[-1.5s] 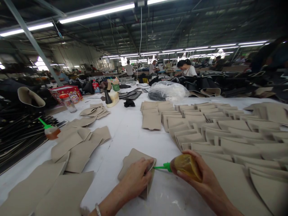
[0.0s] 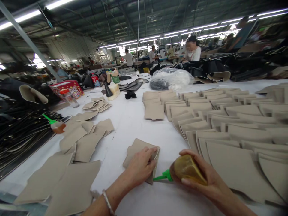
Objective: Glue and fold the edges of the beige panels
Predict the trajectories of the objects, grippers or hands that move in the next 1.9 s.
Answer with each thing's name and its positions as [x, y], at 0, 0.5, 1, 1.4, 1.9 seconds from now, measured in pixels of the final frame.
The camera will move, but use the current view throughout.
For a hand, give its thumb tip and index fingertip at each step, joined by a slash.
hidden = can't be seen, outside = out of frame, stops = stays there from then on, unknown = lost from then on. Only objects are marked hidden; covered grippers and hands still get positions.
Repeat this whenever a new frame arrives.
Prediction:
glue squeeze bottle with green nozzle: [185, 172] [190, 166] [191, 163] [191, 166] [189, 173]
right hand: [183, 174]/[182, 154] [187, 172]/[186, 152] [187, 169]/[188, 150] [187, 169]/[188, 150] [186, 175]/[185, 155]

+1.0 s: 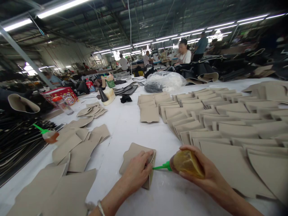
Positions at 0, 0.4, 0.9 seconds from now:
glue squeeze bottle with green nozzle: [185, 164] [186, 167] [184, 174]
right hand: [181, 170]/[182, 151] [181, 170]/[182, 151] [181, 177]/[180, 156]

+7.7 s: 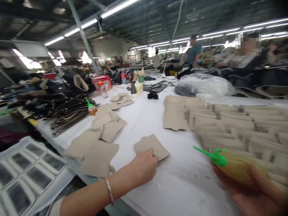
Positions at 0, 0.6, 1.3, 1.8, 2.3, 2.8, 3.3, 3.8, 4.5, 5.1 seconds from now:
glue squeeze bottle with green nozzle: [238, 169] [218, 168] [204, 161] [206, 162] [205, 165] [207, 166] [201, 182] [203, 177] [207, 172] [208, 165]
beige tabbed panel stack: [151, 148] [154, 152] stops
left hand: [153, 163]/[154, 164] [160, 161]/[174, 155] [161, 161]/[174, 156] [161, 161]/[172, 155] [161, 161]/[171, 156] stops
right hand: [244, 161]/[231, 153] [210, 168]/[221, 153] [195, 163]/[203, 148] [198, 163]/[205, 149] [200, 164]/[206, 151] [200, 169]/[207, 156] [197, 181]/[200, 163] [197, 181]/[202, 163] [201, 176]/[207, 160] [202, 166]/[210, 153]

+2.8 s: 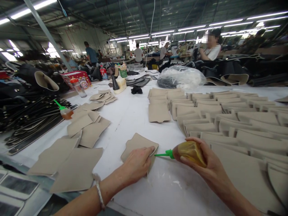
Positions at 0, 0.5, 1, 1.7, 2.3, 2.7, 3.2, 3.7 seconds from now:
glue squeeze bottle with green nozzle: [188, 154] [184, 170] [186, 164] [188, 159] [190, 153] [189, 151] [186, 171] [189, 168]
right hand: [183, 158]/[188, 143] [181, 170]/[183, 151] [181, 170]/[184, 151] [184, 164]/[189, 148] [184, 155]/[190, 141] [184, 153]/[190, 140] [182, 171]/[184, 153] [185, 172]/[189, 154]

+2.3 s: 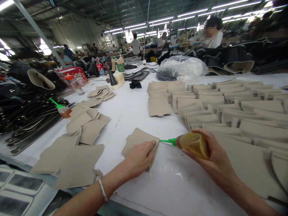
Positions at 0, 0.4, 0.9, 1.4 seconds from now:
glue squeeze bottle with green nozzle: [192, 145] [191, 143] [189, 163] [191, 159]
right hand: [186, 147]/[192, 133] [186, 146]/[192, 132] [185, 163]/[186, 145] [187, 164]/[191, 146]

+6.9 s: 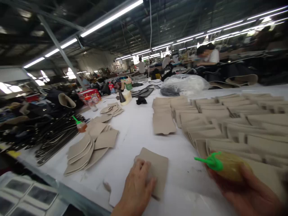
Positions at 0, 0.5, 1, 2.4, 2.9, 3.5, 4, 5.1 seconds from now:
glue squeeze bottle with green nozzle: hidden [229, 169] [229, 170] [183, 159] [186, 159] [188, 155] [187, 166] [187, 178]
beige tabbed panel stack: [151, 170] [150, 166] [151, 166] [143, 160] stops
left hand: [151, 178]/[151, 165] [161, 184]/[162, 175] [161, 182]/[161, 174] [153, 164]/[162, 157] [154, 164]/[160, 160] [154, 164]/[161, 159] [154, 164]/[159, 158] [156, 166]/[159, 158]

